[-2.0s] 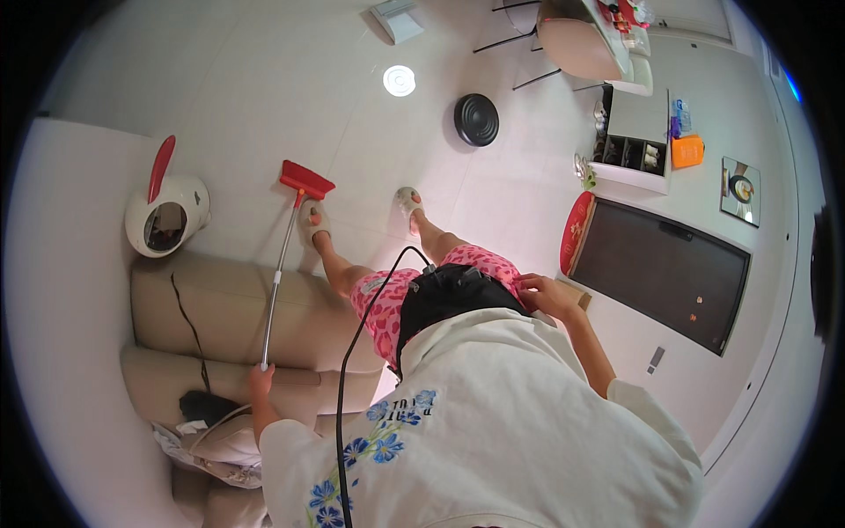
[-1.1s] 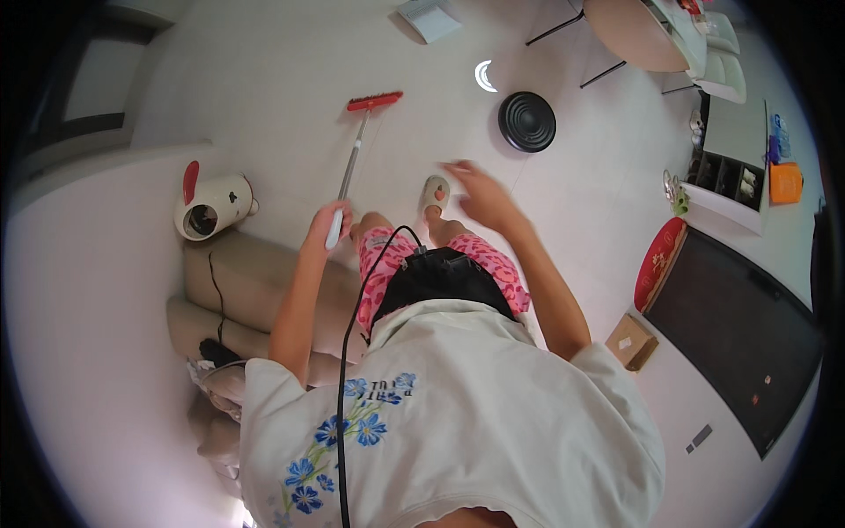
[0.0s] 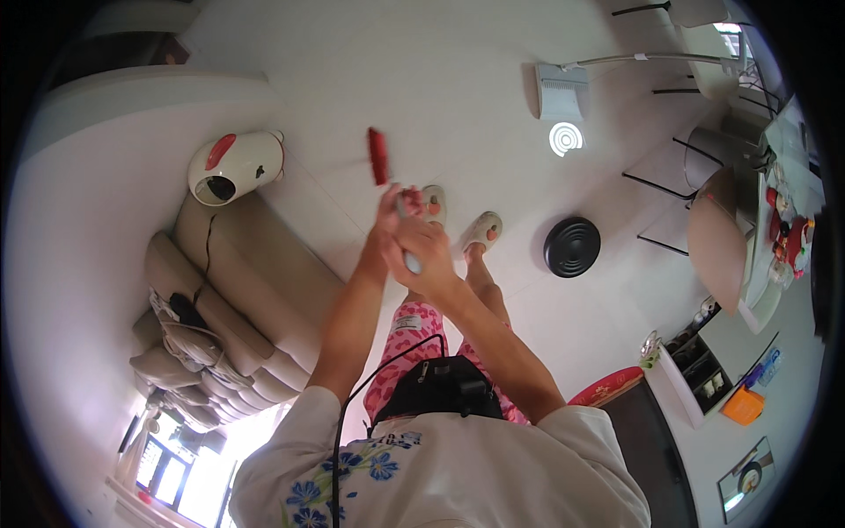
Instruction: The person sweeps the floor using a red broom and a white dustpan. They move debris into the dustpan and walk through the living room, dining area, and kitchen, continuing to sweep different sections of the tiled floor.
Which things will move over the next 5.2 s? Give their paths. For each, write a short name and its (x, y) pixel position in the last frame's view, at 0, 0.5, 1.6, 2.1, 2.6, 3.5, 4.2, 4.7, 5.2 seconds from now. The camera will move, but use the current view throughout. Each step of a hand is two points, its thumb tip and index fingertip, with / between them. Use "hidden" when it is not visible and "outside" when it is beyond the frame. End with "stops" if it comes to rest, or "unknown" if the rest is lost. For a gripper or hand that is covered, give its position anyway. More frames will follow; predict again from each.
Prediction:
red broom: (393, 191) (451, 183) (630, 190) (520, 102) (600, 159) (471, 99) (601, 184) (551, 202) (646, 197)
left hand: (398, 185)/(410, 192) (457, 194)/(457, 206) (602, 192)/(602, 198) (476, 94)/(483, 102) (573, 161)/(573, 169) (438, 92)/(446, 99) (578, 193)/(573, 198) (516, 198)/(517, 201) (619, 188)/(620, 191)
right hand: (390, 241)/(401, 249) (470, 304)/(484, 309) (690, 257)/(687, 265) (565, 181)/(565, 172) (636, 219)/(648, 225) (499, 145)/(505, 143) (641, 263)/(654, 269) (607, 247)/(615, 247) (680, 241)/(688, 241)

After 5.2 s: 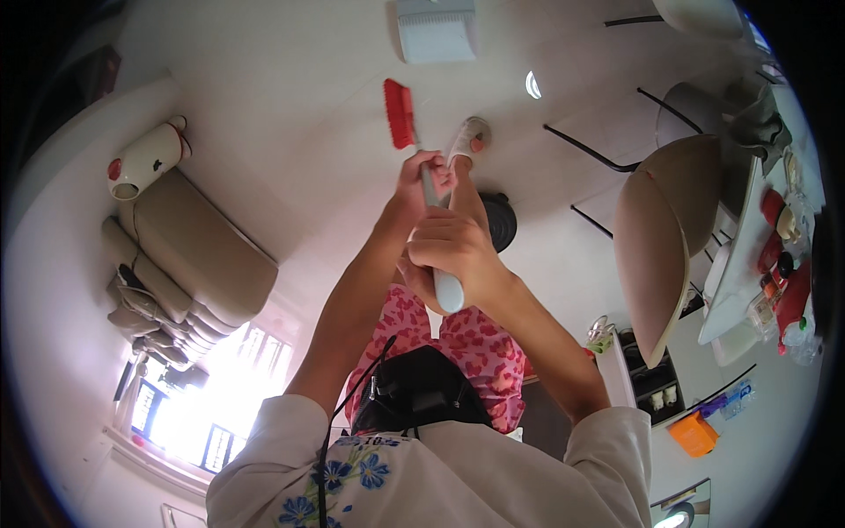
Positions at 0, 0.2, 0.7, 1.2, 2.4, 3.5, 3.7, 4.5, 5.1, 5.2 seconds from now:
red broom: (425, 172) (440, 178) (318, 290) (340, 280) (289, 326) (299, 347) (307, 339) (332, 339) (383, 291) (396, 279)
left hand: (434, 152)/(435, 155) (455, 157)/(455, 162) (334, 255)/(337, 265) (359, 248)/(362, 253) (300, 308)/(304, 308) (311, 332)/(312, 333) (316, 323)/(318, 321) (357, 307)/(361, 311) (386, 250)/(393, 258) (398, 229)/(406, 237)
right hand: (408, 264)/(428, 268) (425, 291)/(449, 300) (326, 388)/(331, 365) (339, 331)/(344, 334) (303, 351)/(303, 347) (312, 394)/(311, 387) (315, 370)/(316, 366) (337, 411)/(334, 409) (377, 360)/(388, 361) (390, 357)/(405, 361)

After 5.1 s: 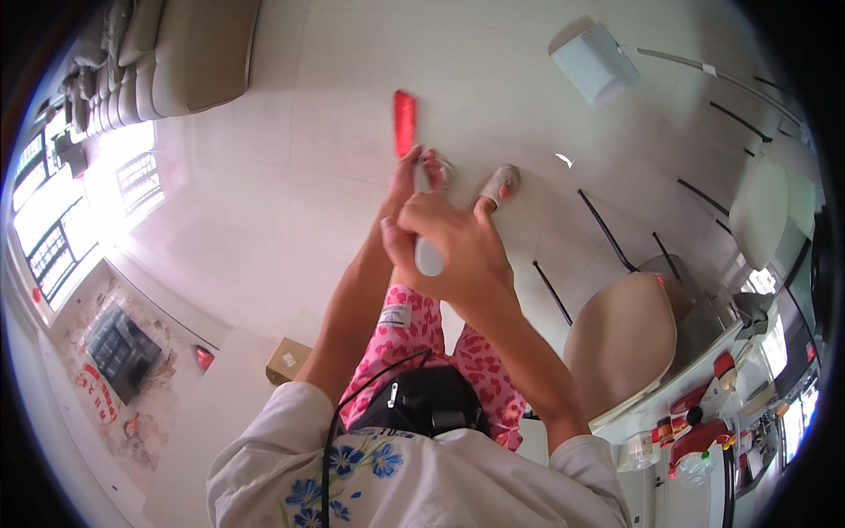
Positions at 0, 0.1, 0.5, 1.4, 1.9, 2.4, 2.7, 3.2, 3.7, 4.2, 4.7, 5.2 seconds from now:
red broom: (419, 169) (462, 166) (416, 208) (601, 173) (530, 138) (643, 207) (608, 113) (628, 141) (626, 176) (684, 219) (722, 146) (639, 155)
white long-handled dustpan: (597, 62) (597, 62) (597, 62) (597, 62) (597, 62) (597, 62) (597, 62) (597, 62) (597, 62) (597, 62) (615, 62) (626, 61)
left hand: (418, 145)/(420, 157) (460, 138)/(463, 150) (404, 190)/(411, 198) (570, 152)/(572, 164) (493, 111)/(501, 127) (597, 165)/(594, 171) (544, 72)/(547, 82) (573, 119)/(572, 129) (578, 178)/(568, 187) (646, 131)/(634, 125) (718, 77)/(721, 73) (713, 35)/(707, 32)
right hand: (392, 228)/(413, 240) (446, 232)/(470, 251) (421, 330)/(449, 326) (659, 273)/(658, 295) (573, 212)/(585, 228) (682, 303)/(676, 325) (648, 224)/(654, 245) (683, 197)/(687, 223) (633, 282)/(643, 261) (650, 255)/(652, 252) (705, 153)/(703, 154) (616, 177)/(615, 185)

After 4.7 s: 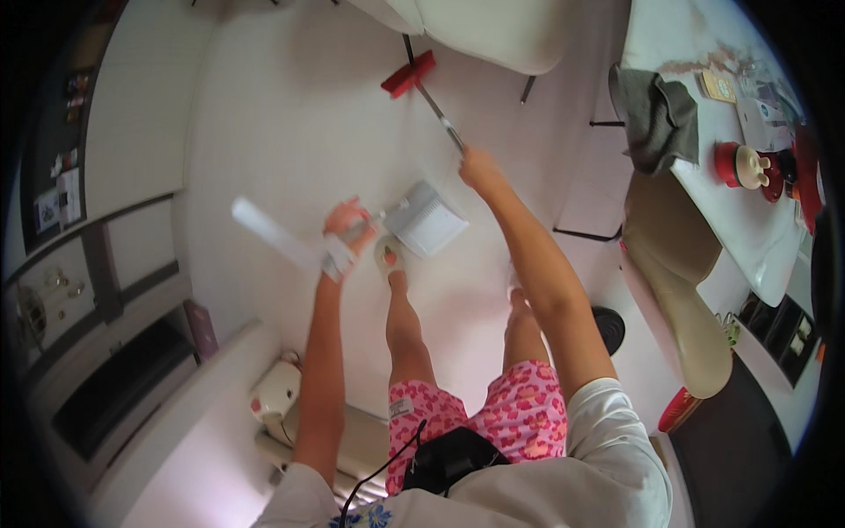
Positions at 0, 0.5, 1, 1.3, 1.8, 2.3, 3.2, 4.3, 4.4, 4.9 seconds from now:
red broom: (449, 129) (492, 273) (454, 185) (436, 137) (505, 314) (486, 214) (494, 367) (473, 371) (476, 370) (469, 360)
white long-handled dustpan: (415, 218) (418, 214) (414, 220) (400, 212) (379, 212) (393, 216) (434, 228) (424, 233) stops
left hand: (374, 226)/(366, 215) (335, 255)/(336, 255) (288, 255)/(299, 259) (270, 250)/(281, 256) (252, 248)/(264, 255) (267, 246)/(278, 253) (363, 240)/(365, 246) (390, 230)/(383, 233) (391, 230)/(385, 233) (396, 235)/(389, 238)
right hand: (468, 163)/(471, 154) (506, 336)/(516, 323) (464, 259)/(476, 238) (449, 177)/(450, 178) (526, 367)/(532, 361) (491, 279)/(500, 263) (475, 426)/(481, 416) (446, 419)/(443, 410) (446, 412)/(441, 405) (442, 413)/(445, 402)

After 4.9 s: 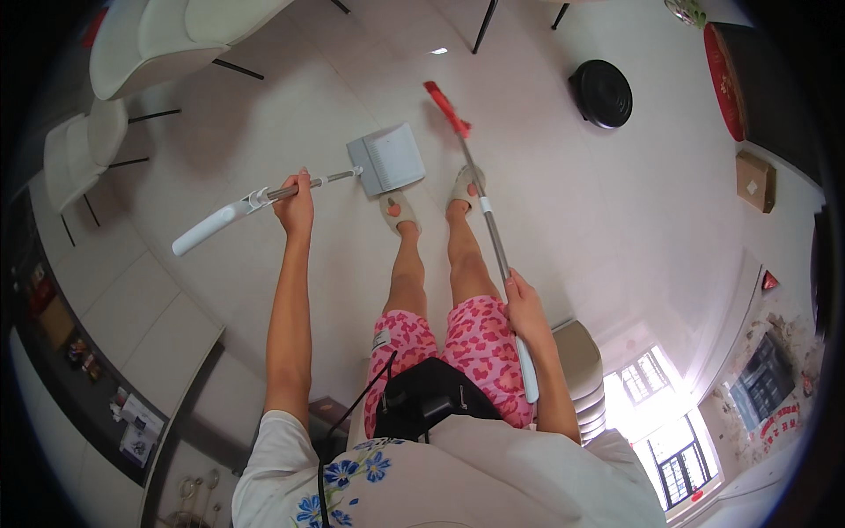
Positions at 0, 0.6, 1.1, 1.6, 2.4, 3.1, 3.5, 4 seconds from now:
red broom: (485, 205) (485, 218) (418, 222) (345, 132) (288, 91) (186, 123) (229, 110) (363, 82)
white long-handled dustpan: (380, 162) (376, 167) (350, 182) (275, 194) (192, 172) (213, 174) (213, 177) (210, 158)
left hand: (305, 172)/(309, 181) (312, 185)/(315, 193) (293, 210)/(300, 217) (245, 287)/(254, 283) (169, 242)/(175, 242) (185, 258)/(188, 258) (183, 251)/(184, 252) (185, 230)/(187, 229)
right hand: (510, 279)/(507, 267) (514, 291)/(511, 277) (468, 281)/(464, 271) (394, 190)/(402, 163) (320, 108)/(329, 94) (207, 139)/(213, 125) (270, 122)/(265, 106) (406, 114)/(420, 98)

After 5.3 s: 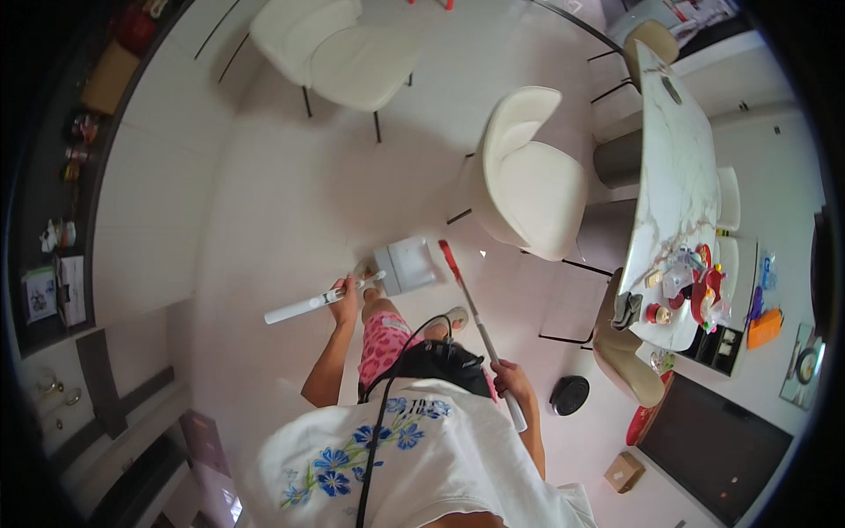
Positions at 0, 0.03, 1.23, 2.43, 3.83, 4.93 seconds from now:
red broom: (477, 321) (474, 315) (385, 167) (524, 77) (577, 106) (602, 51)
white long-handled dustpan: (399, 267) (396, 264) (343, 167) (494, 47) (577, 57) (582, 22)
left hand: (349, 276)/(351, 287) (345, 276)/(348, 287) (265, 190)/(273, 197) (434, 15)/(432, 24) (552, 10)/(550, 14) outside
right hand: (493, 364)/(491, 370) (491, 362)/(489, 369) (386, 196)/(389, 203) (502, 87)/(502, 91) (563, 100)/(561, 100) (606, 61)/(605, 64)

